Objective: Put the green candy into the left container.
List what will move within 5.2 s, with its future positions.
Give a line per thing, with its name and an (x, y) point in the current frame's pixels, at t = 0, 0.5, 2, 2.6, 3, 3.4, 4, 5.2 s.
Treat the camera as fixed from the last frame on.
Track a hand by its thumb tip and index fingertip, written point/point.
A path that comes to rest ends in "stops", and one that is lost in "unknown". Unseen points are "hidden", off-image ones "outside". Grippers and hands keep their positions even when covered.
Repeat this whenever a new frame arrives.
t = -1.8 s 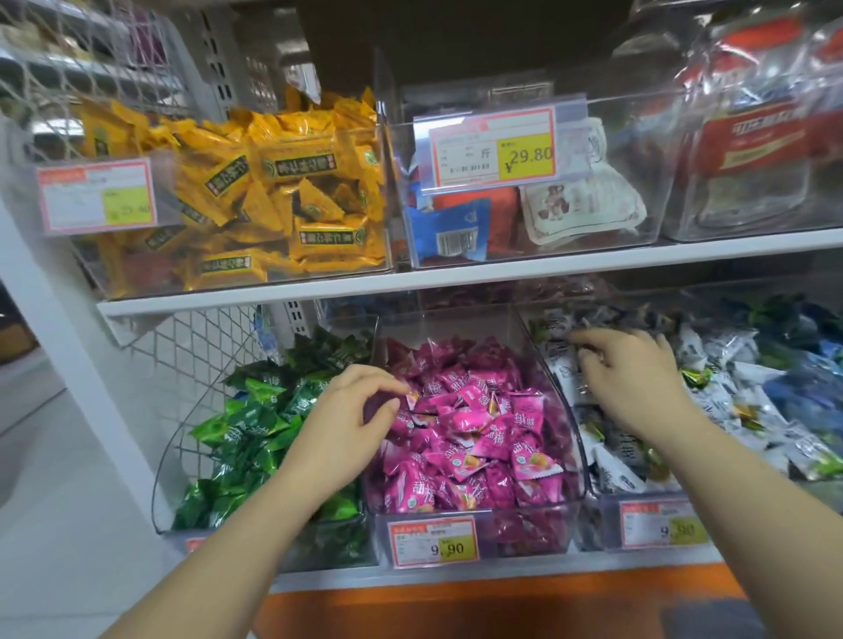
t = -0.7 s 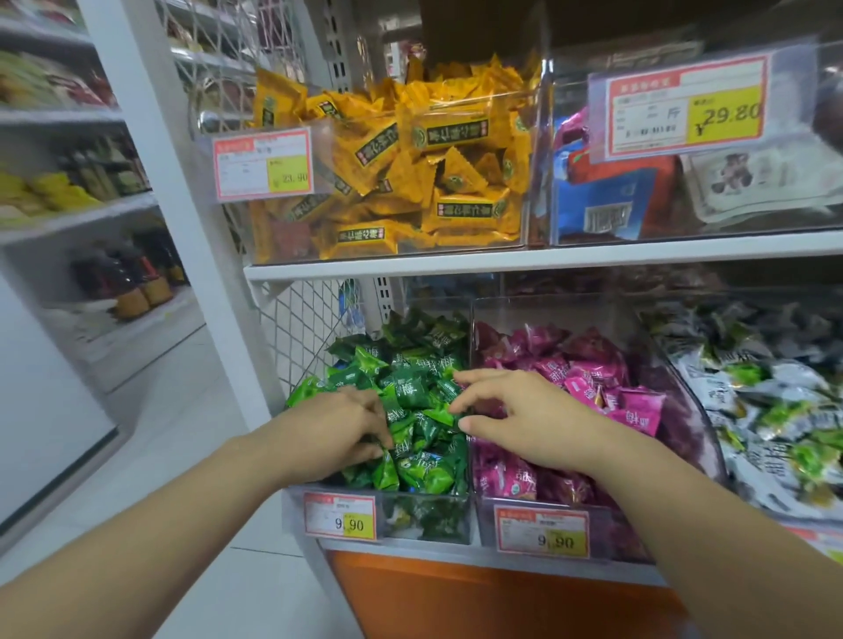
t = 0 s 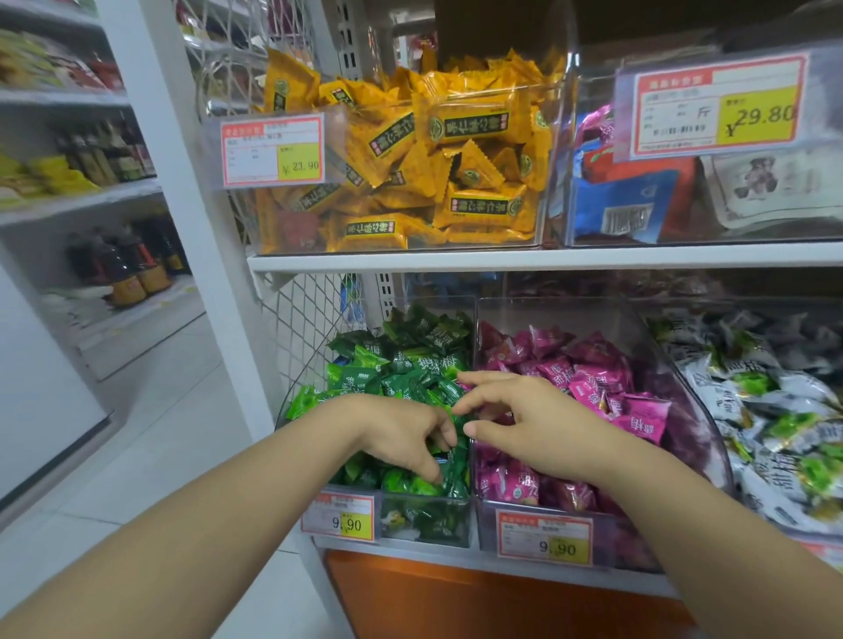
blue and green wrapped candy: hidden (439, 472) hidden (438, 454) (439, 400) (516, 369) outside hidden
left hand: (442, 477)/(458, 439) (413, 469)/(432, 476) (448, 466)/(456, 451) (440, 470)/(447, 436) (439, 413)/(444, 375) (511, 391)/(517, 342) (792, 411)/(801, 386) (441, 390)/(459, 376)
right hand: (458, 428)/(440, 418) (461, 426)/(444, 415) (460, 422)/(443, 415) (464, 427)/(446, 418) (457, 422)/(435, 393) (509, 387)/(508, 345) outside (537, 373)/(523, 364)

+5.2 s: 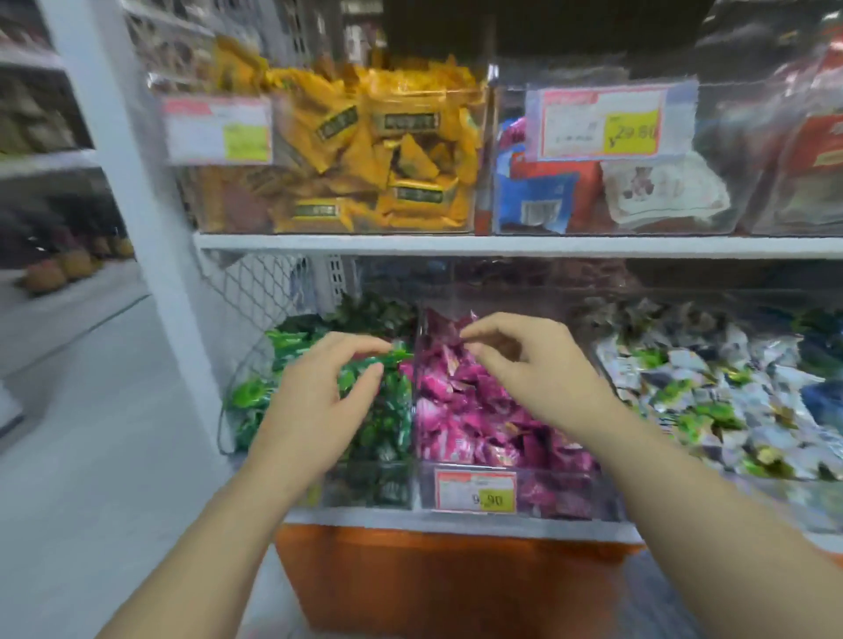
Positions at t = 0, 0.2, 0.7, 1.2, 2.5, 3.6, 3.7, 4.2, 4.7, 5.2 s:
white and green wrapped candy: hidden hidden hidden hidden hidden (444, 374) (518, 354) hidden hidden hidden
left hand: (384, 362)/(400, 349) (287, 387)/(303, 368) (243, 423)/(256, 397) (242, 427)/(257, 401) (253, 427)/(266, 399) (332, 404)/(346, 381) (368, 399)/(383, 376) (429, 390)/(435, 355) (300, 403)/(313, 375) (221, 426)/(234, 410)
right hand: (471, 347)/(458, 339) (360, 385)/(343, 381) (313, 504)/(292, 476) (309, 501)/(288, 440) (315, 551)/(288, 502) (443, 389)/(430, 376) (514, 370)/(507, 358) (607, 365)/(604, 346) (418, 402)/(404, 386) (279, 520)/(258, 452)

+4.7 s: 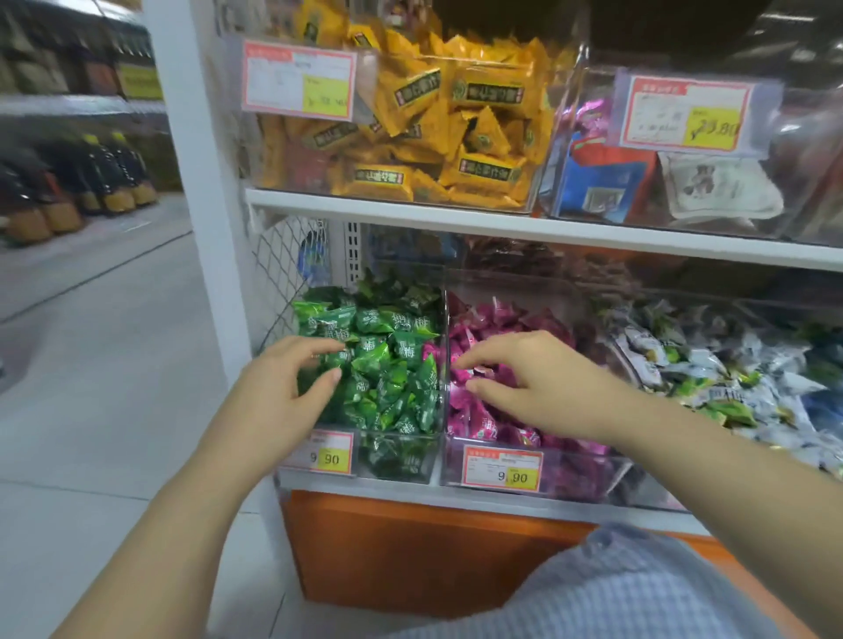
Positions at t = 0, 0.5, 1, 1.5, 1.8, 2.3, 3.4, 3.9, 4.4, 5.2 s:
left hand: (339, 370)/(352, 344) (256, 387)/(272, 372) (260, 385)/(279, 373) (263, 383)/(276, 370) stops
right hand: (460, 378)/(443, 361) (315, 483)/(288, 417) (392, 459)/(399, 409) (307, 493)/(290, 420) (359, 488)/(374, 436) (273, 454)/(262, 391) (312, 390)/(315, 384) (323, 416)/(332, 401) (374, 368)/(366, 334) (342, 373)/(356, 361)

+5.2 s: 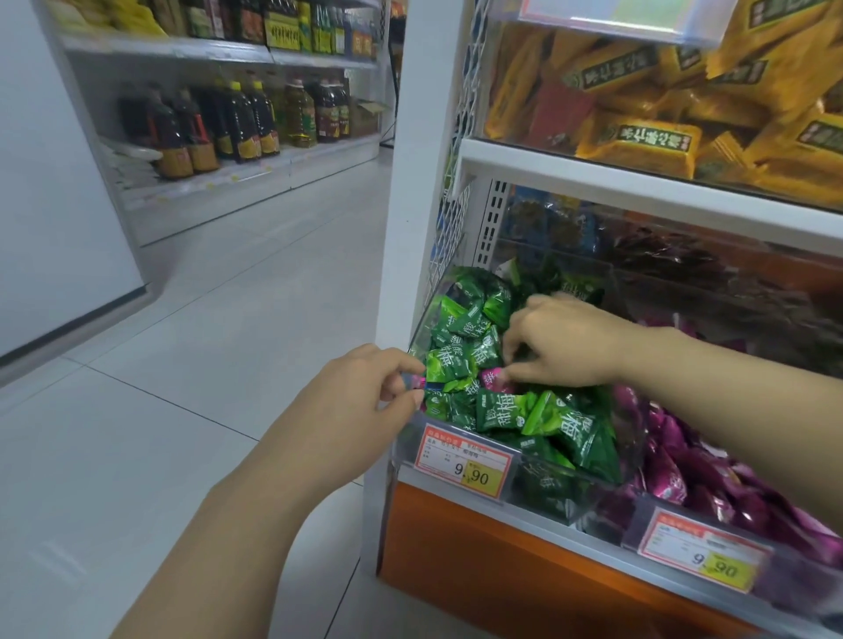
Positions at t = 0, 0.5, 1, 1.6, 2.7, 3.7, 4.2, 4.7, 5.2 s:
pink wrapped candy: (494, 379) (492, 382) (499, 382) (687, 326) hidden hidden hidden hidden hidden
white and gold wrapped candy: hidden hidden hidden (488, 362) (488, 362) (488, 382) (547, 319) (640, 337) (633, 337)
left hand: (423, 377)/(435, 356) (424, 375)/(438, 352) (423, 376)/(437, 353) (419, 381)/(432, 359) (428, 375)/(436, 349) (431, 377)/(438, 352) (445, 363)/(459, 342) (538, 355)/(535, 324) (524, 354)/(522, 319)
right hand: (489, 373)/(500, 359) (481, 384)/(504, 365) (485, 393)/(488, 367) (667, 323)/(671, 288) (484, 393)/(462, 345) (487, 403)/(467, 365) (537, 327)/(521, 307) (635, 344)/(625, 320) (634, 344)/(626, 315)

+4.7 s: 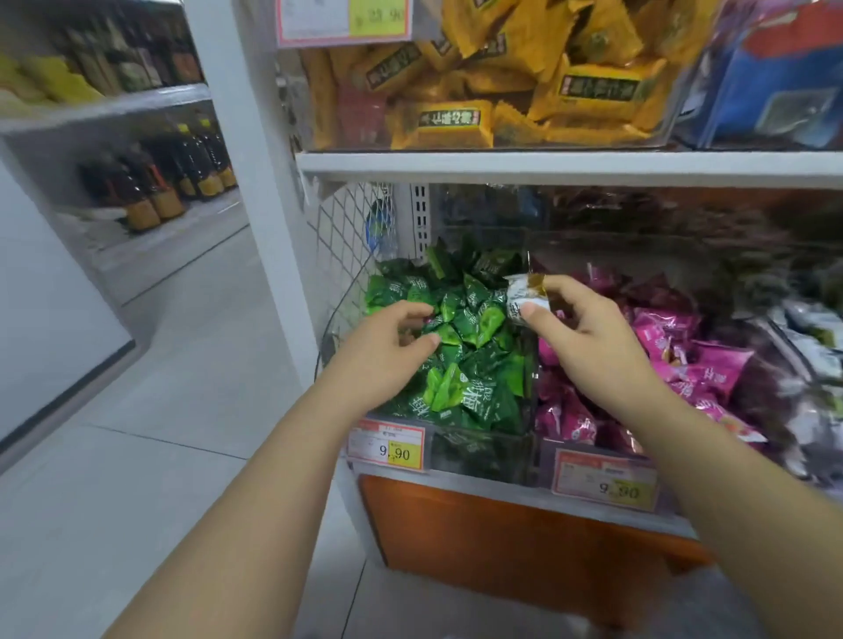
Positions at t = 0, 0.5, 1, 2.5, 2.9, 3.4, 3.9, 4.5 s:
white and gold wrapped candy: (527, 295) (521, 296) (521, 297) (520, 298) (520, 297) (569, 280) (758, 276) hidden
white wrapped candy: hidden hidden hidden (449, 348) (446, 350) (478, 286) (715, 291) hidden
left hand: (441, 331)/(440, 302) (439, 332)/(436, 300) (441, 309)/(447, 294) (446, 362)/(445, 337) (450, 363)/(461, 348) (466, 301)/(487, 291) (671, 303)/(715, 275) (726, 325)/(764, 306)
right hand: (519, 303)/(511, 282) (518, 303)/(511, 277) (519, 303)/(512, 273) (520, 298)/(512, 266) (520, 301)/(512, 268) (557, 289)/(554, 253) (722, 310)/(735, 270) outside/(812, 287)

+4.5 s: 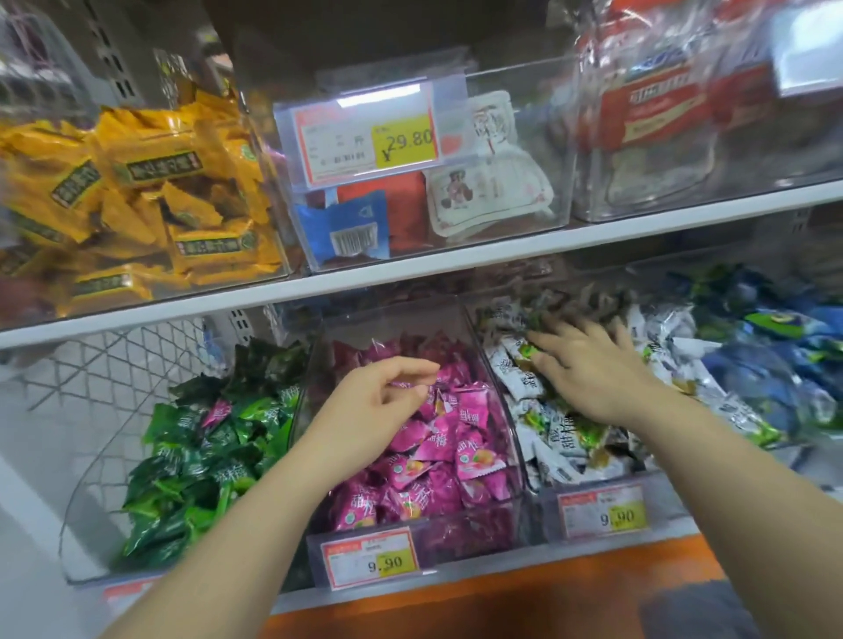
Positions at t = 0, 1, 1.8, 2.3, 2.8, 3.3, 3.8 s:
pink wrapped candy: hidden hidden (262, 435) (294, 424) (286, 409) (312, 422) hidden
left hand: (431, 383)/(446, 363) (301, 452)/(301, 443) (250, 474)/(272, 455) (306, 419)/(315, 391) (283, 390)/(292, 390) (301, 349)/(304, 348) (215, 402)/(220, 376)
right hand: (531, 343)/(519, 323) (282, 429)/(267, 438) (275, 430)/(264, 456) (277, 431)/(270, 454) (286, 432)/(262, 443) (335, 368)/(311, 371) (280, 411)/(271, 394)

